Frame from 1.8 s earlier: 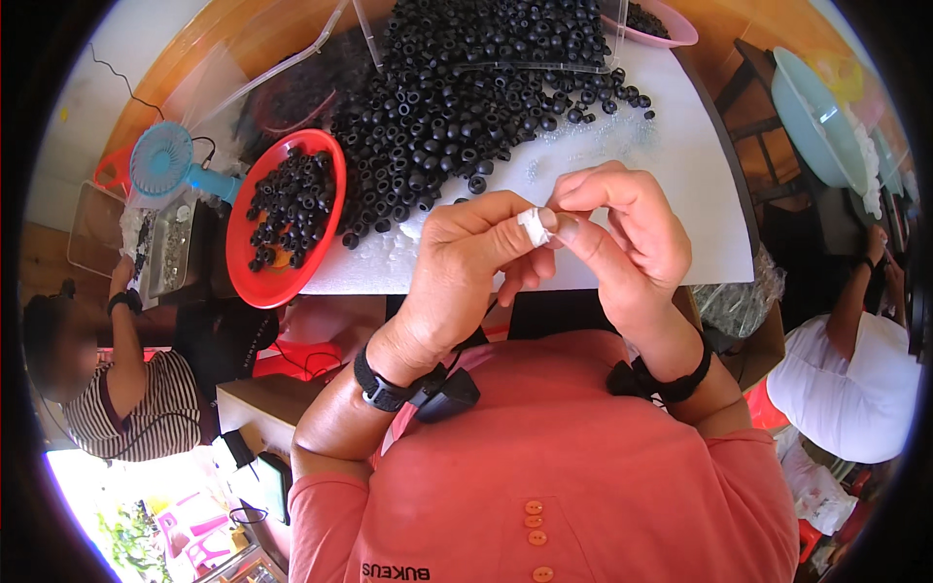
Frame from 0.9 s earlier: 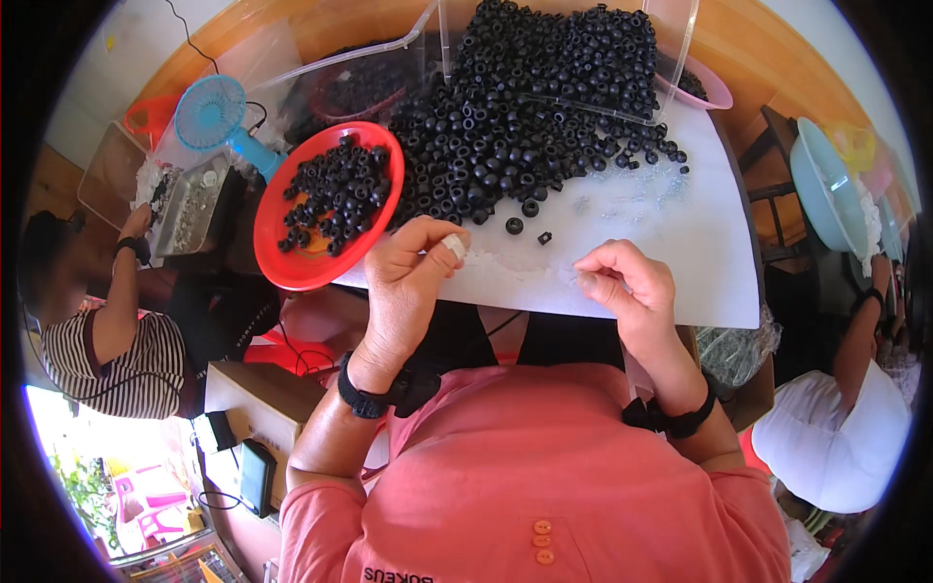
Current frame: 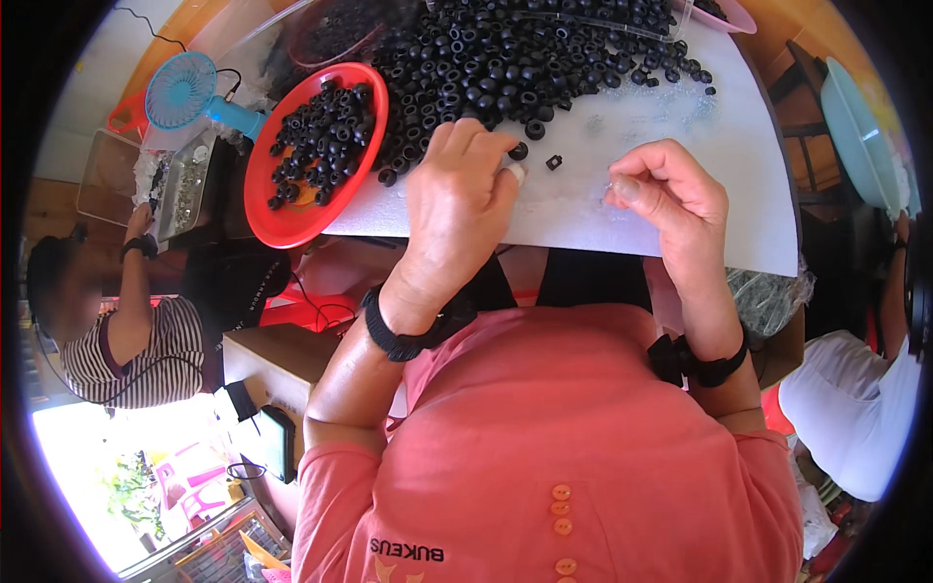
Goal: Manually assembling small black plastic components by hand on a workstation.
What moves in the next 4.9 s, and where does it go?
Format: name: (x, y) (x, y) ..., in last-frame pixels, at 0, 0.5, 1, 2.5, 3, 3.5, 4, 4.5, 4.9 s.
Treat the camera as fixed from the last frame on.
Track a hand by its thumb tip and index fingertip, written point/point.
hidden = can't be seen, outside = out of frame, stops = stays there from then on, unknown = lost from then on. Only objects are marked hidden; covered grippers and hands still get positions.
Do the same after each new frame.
round black plastic bead: (518, 150) (522, 161) (535, 170) (534, 164) (516, 174) (500, 170) (496, 167) (522, 166) (538, 160)
small black plastic plunger: (554, 162) (554, 162) hidden hidden hidden hidden hidden (561, 147) (544, 143)
left hand: (508, 169)/(510, 146) (515, 170)/(518, 155) (522, 173)/(533, 160) (525, 162)/(539, 152) (516, 169)/(530, 162) (490, 170)/(506, 151) (482, 168)/(502, 153) (514, 169)/(532, 154) (530, 165)/(541, 151)
right hand: (621, 180)/(621, 173) (602, 168)/(606, 161) (556, 163)/(556, 158) (555, 168)/(553, 157) (537, 196)/(536, 167) (569, 164)/(563, 160) (580, 172)/(571, 163) (570, 156)/(564, 146) (551, 138)/(549, 131)

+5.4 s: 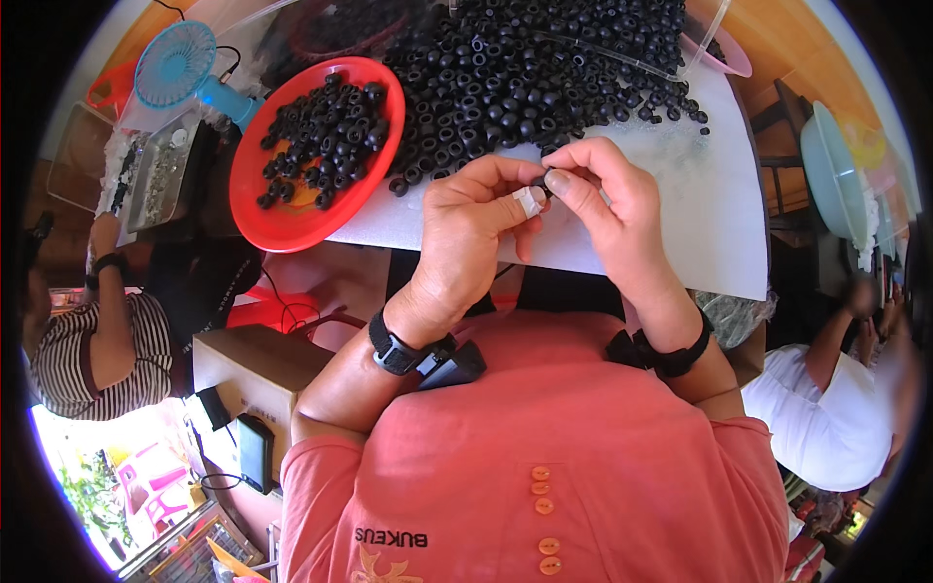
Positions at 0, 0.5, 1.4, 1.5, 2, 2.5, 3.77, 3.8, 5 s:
round black plastic bead: (539, 187) (548, 193) (547, 201) (547, 198) (558, 204) (551, 210) hidden hidden hidden
small black plastic plunger: (557, 177) (554, 184) (554, 195) (555, 194) (563, 194) (552, 199) hidden hidden hidden
round black plastic bead: hidden hidden hidden hidden (484, 174) (484, 174) hidden hidden (553, 203)
left hand: (538, 189)/(544, 176) (541, 193)/(545, 182) (543, 203)/(547, 190) (543, 203)/(549, 190) (549, 205)/(557, 206) (540, 210)/(549, 216) (498, 181)/(515, 162) (505, 179)/(521, 160) (546, 199)/(554, 189)
right hand: (556, 175)/(560, 171) (574, 194)/(564, 179) (563, 215)/(566, 200) (557, 220)/(561, 201) (563, 212)/(570, 193) (547, 217)/(565, 205) (617, 198)/(617, 190) (617, 197)/(617, 190) (571, 205)/(577, 193)

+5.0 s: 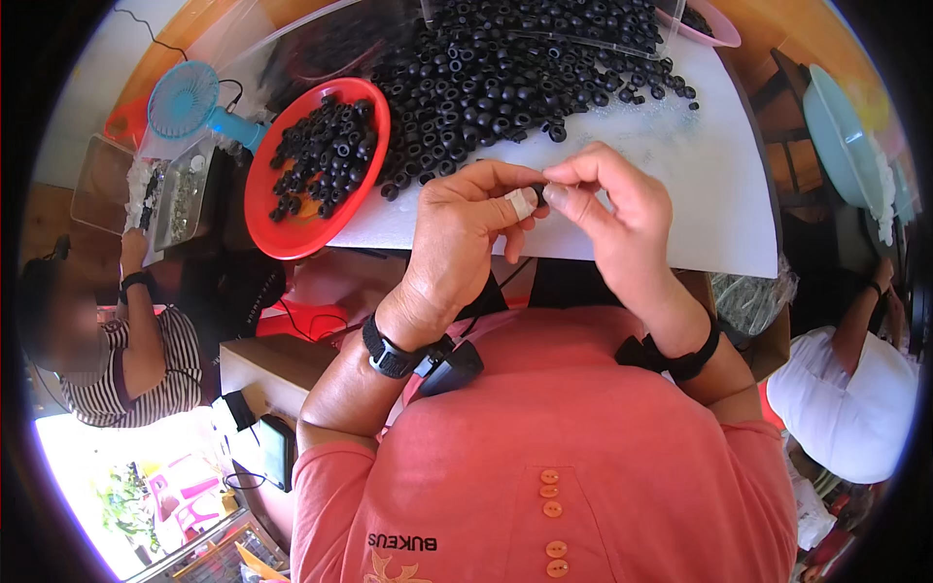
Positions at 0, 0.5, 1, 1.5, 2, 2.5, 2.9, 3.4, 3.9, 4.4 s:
round black plastic bead: (538, 194) (474, 203) (454, 207) (457, 211) (467, 219) (495, 194) (509, 182) (508, 182) (513, 186) (510, 192)
small black plastic plunger: hidden (476, 167) (504, 166) (504, 165) hidden hidden hidden (522, 175) (511, 173) (504, 179)
left hand: (528, 191)/(538, 181) (458, 202)/(471, 190) (443, 211)/(453, 192) (445, 216)/(457, 197) (457, 222)/(466, 203) (484, 197)/(495, 180) (496, 186)/(508, 169) (495, 188)/(508, 172) (505, 190)/(508, 178) (503, 198)/(508, 185)
right hand: (551, 193)/(555, 181) (518, 178)/(515, 170) (518, 166)/(522, 159) (526, 165)/(521, 162) (549, 179)/(550, 176) (552, 184)/(549, 177) (540, 179)/(546, 175) (533, 177)/(541, 172) (524, 170)/(530, 164) (523, 177)/(522, 170)

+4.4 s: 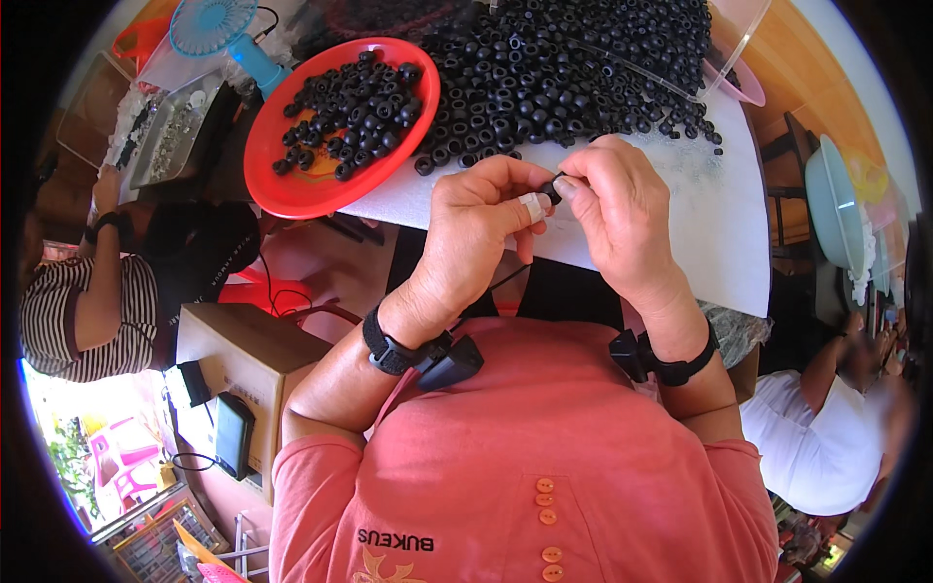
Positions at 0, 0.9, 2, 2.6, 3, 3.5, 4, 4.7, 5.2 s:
left hand: (542, 197)/(548, 185) (545, 184)/(551, 179) (544, 189)/(549, 188) (544, 188)/(547, 187) (539, 179)/(543, 180) (537, 190)/(546, 190) (543, 201)/(547, 194) stops
right hand: (570, 180)/(575, 173) (574, 176)/(583, 173) (566, 209)/(569, 203) (540, 204)/(557, 191) (547, 208)/(560, 191) (569, 188)/(565, 181) (567, 191)/(569, 187) (574, 202)/(562, 182) (566, 209)/(562, 187)

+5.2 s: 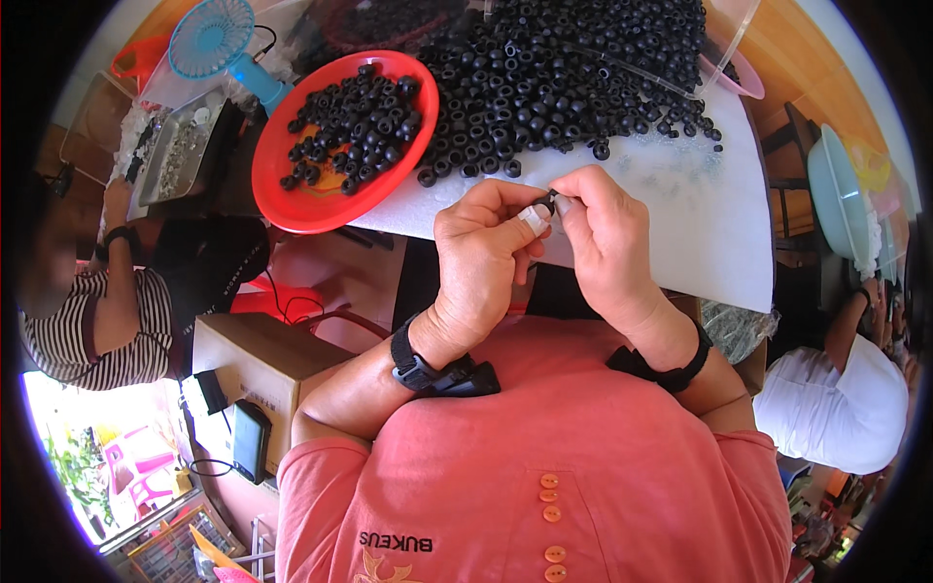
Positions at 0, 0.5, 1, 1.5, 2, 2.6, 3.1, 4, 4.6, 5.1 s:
round black plastic bead: (545, 206) (544, 209) (560, 207) (557, 226) (558, 236) hidden hidden hidden hidden hidden
left hand: (540, 207)/(540, 200) (536, 206)/(541, 200) (546, 210)/(553, 208) (547, 220)/(553, 226) (553, 225)/(554, 233) (386, 138)/(386, 99) (593, 231)/(614, 182) (563, 182)/(571, 169) (603, 180)/(601, 172) (608, 194)/(612, 185)
right hand: (564, 214)/(559, 194) (552, 231)/(555, 204) (550, 215)/(570, 197) (549, 231)/(574, 218) (545, 237)/(572, 230) (663, 209)/(672, 196) (643, 223)/(653, 199) (644, 216)/(655, 204) (631, 178)/(628, 167) (638, 183)/(635, 170)

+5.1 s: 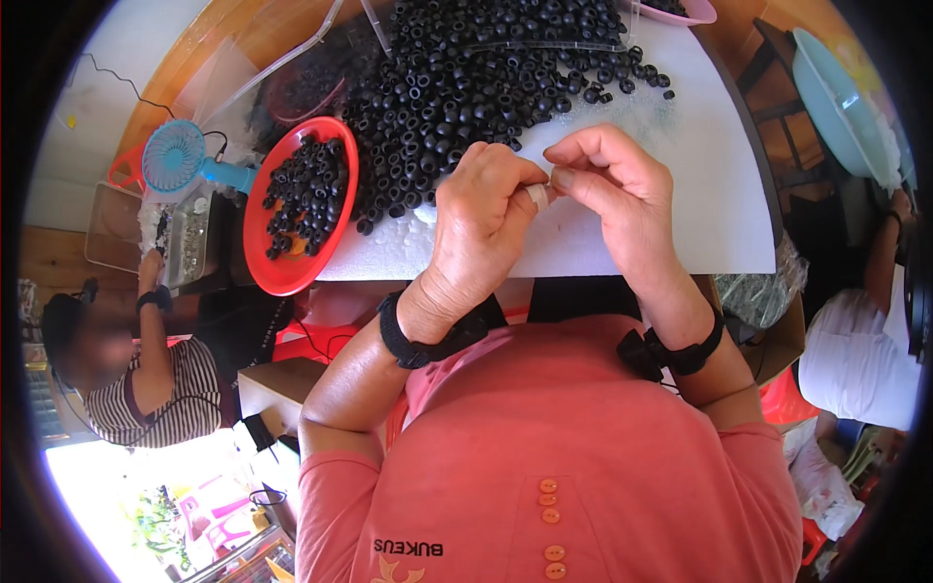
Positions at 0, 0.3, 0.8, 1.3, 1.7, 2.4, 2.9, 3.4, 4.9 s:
round black plastic bead: hidden hidden hidden hidden hidden hidden (465, 192) hidden (516, 228)
left hand: (539, 190)/(537, 181) (539, 185)/(536, 178) (549, 187)/(546, 177) (546, 188)/(542, 178) (550, 178)/(545, 175) (540, 167)/(543, 178) (401, 180)/(415, 181) (463, 204)/(473, 181) (518, 246)/(520, 215)
right hand: (561, 170)/(554, 157) (562, 170)/(556, 154) (573, 172)/(569, 150) (572, 173)/(572, 145) (573, 175)/(574, 146) (570, 183)/(566, 163) (565, 183)/(569, 167) (544, 210)/(549, 199) (531, 222)/(534, 217)

